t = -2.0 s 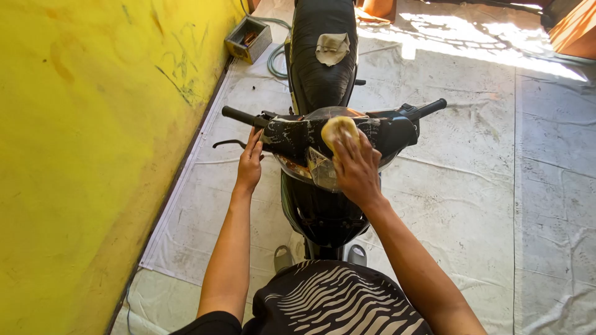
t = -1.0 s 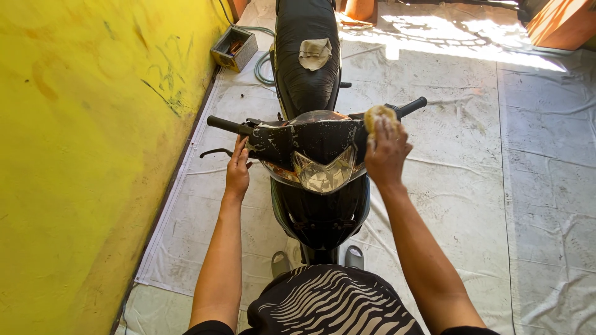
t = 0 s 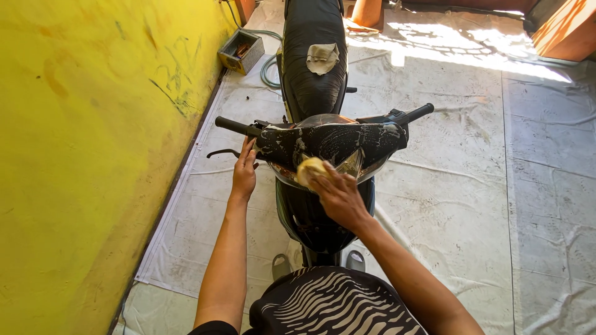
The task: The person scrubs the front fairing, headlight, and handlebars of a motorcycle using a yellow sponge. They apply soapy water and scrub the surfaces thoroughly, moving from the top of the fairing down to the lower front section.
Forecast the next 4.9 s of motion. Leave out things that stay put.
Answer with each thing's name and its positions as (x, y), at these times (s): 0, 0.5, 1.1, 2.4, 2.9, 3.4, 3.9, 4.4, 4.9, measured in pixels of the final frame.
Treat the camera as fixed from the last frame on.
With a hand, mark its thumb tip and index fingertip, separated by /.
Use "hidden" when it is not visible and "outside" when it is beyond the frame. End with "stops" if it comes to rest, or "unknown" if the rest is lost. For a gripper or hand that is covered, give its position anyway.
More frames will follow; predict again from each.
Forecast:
yellow sponge: (312, 173) (326, 158) (281, 133) (312, 175) (326, 179) (327, 194) (310, 194) (367, 181) (388, 168)
left hand: (254, 150)/(256, 136) (253, 151)/(256, 137) (243, 150)/(256, 136) (232, 148)/(252, 134) stops
right hand: (319, 187)/(308, 178) (327, 176)/(317, 161) (278, 149)/(271, 133) (311, 194)/(304, 184) (327, 195)/(322, 185) (323, 208)/(320, 198) (310, 211)/(304, 201) (360, 183)/(368, 173) (394, 161)/(404, 151)

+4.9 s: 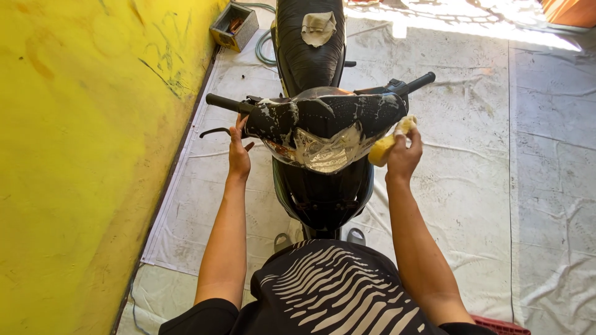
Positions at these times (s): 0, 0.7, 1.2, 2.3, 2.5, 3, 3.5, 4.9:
yellow sponge: (391, 142) (376, 104) (260, 108) (273, 111) (293, 121) (379, 103) (351, 105) (357, 160)
left hand: (232, 125)/(250, 112) (231, 127)/(248, 113) (226, 131)/(245, 116) (224, 129)/(242, 115) (223, 129)/(241, 115) (224, 128)/(241, 115) (219, 129)/(240, 116) (324, 205)/(318, 207)
right hand: (397, 135)/(407, 124) (360, 120)/(367, 106) (253, 127)/(253, 111) (270, 133)/(266, 121) (293, 140)/(288, 131) (361, 117)/(372, 104) (345, 123)/(345, 110) (346, 176)/(352, 166)

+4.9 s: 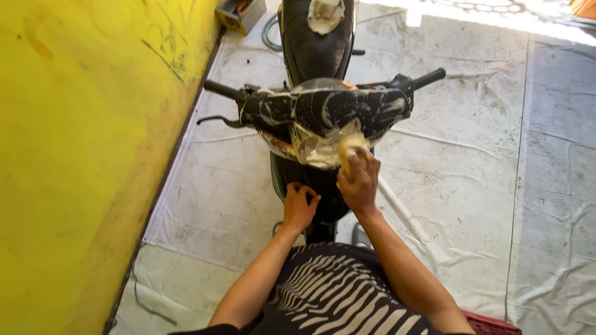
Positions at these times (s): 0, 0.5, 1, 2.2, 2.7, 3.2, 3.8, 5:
yellow sponge: (352, 152) (351, 162) (352, 170) (334, 177) hidden hidden (341, 182) (349, 175)
left hand: (319, 195)/(313, 197) (307, 193)/(300, 188) (321, 197)/(319, 176) (327, 207)/(317, 182) stops
right hand: (341, 168)/(347, 158) (347, 178)/(347, 169) (339, 181)/(348, 159) (332, 183)/(337, 167) (352, 155)/(359, 148) (355, 157)/(363, 150) (346, 187)/(341, 177) (353, 181)/(353, 173)

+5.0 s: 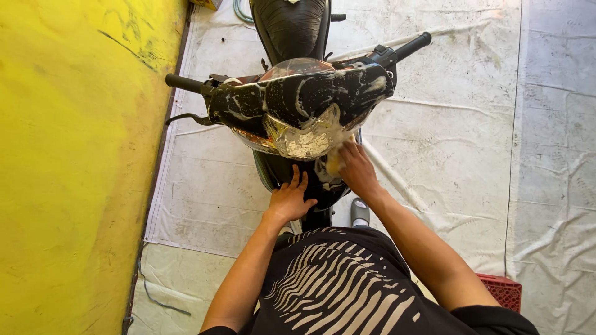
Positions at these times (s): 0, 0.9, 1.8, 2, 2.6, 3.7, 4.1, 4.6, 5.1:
yellow sponge: (337, 160) hidden hidden (334, 153) (345, 150) (355, 147) (327, 164) (340, 161) (351, 158)
left hand: (314, 200)/(303, 175) (312, 186)/(297, 162) (313, 191)/(301, 163) stops
right hand: (341, 166)/(341, 158) (334, 162)/(336, 146) (333, 143)/(332, 123) (330, 155)/(328, 132) (347, 152)/(355, 127) (354, 156)/(357, 141) (331, 163)/(330, 152) (345, 145)/(347, 130) (347, 171)/(351, 159)

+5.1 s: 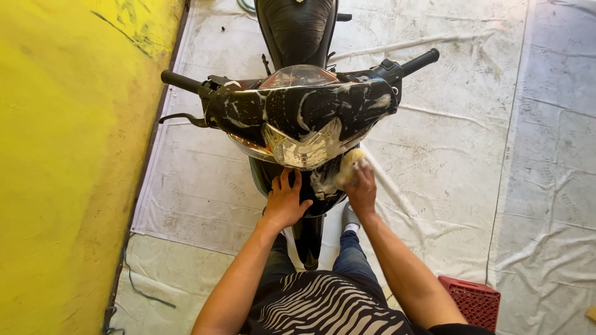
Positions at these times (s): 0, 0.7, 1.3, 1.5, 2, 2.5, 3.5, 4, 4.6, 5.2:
yellow sponge: (351, 165) (341, 204) (355, 152) (343, 156) (325, 173) (286, 170) (282, 172) (277, 168) (281, 170) (264, 189)
left hand: (312, 201)/(298, 172) (311, 206)/(300, 175) (309, 203)/(296, 173) (309, 204)/(294, 174) (276, 184)/(279, 174) (281, 200)/(285, 196) (276, 174)/(273, 149) (272, 167)/(265, 147) (275, 171)/(267, 152) (269, 199)/(255, 180)
right hand: (346, 178)/(350, 166) (336, 209)/(349, 202) (356, 156)/(363, 142) (346, 154)/(346, 139) (335, 181)/(329, 166) (296, 183)/(291, 176) (307, 186)/(295, 172) (313, 179)/(312, 169) (321, 176)/(320, 165) (318, 183)/(317, 175)

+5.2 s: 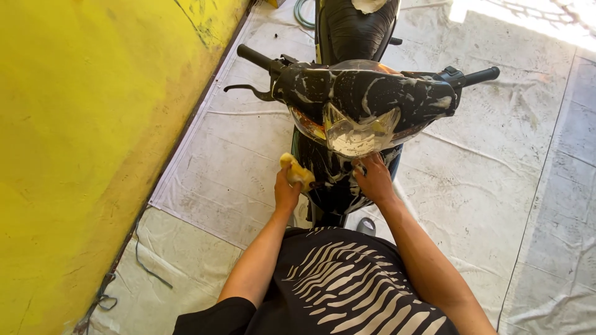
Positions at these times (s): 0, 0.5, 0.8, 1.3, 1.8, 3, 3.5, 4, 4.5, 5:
yellow sponge: (297, 172) (300, 157) (301, 166) (312, 200) (303, 152) (311, 170) (320, 183) (310, 173) (313, 158) (317, 140)
left hand: (299, 182)/(290, 163) (299, 163)/(295, 147) (302, 177)/(298, 160) (312, 204)/(305, 192) (304, 156)/(295, 141) (313, 181)/(308, 165) (320, 186)/(309, 178) (307, 173)/(297, 167) (303, 108)/(296, 104) (315, 141)/(308, 124)
right hand: (354, 171)/(354, 164) (356, 168)/(356, 161) (356, 167)/(356, 161) (356, 168)/(354, 159) (357, 172)/(356, 163) (341, 184)/(339, 153) (346, 182)/(351, 174) (359, 186)/(364, 176) stops

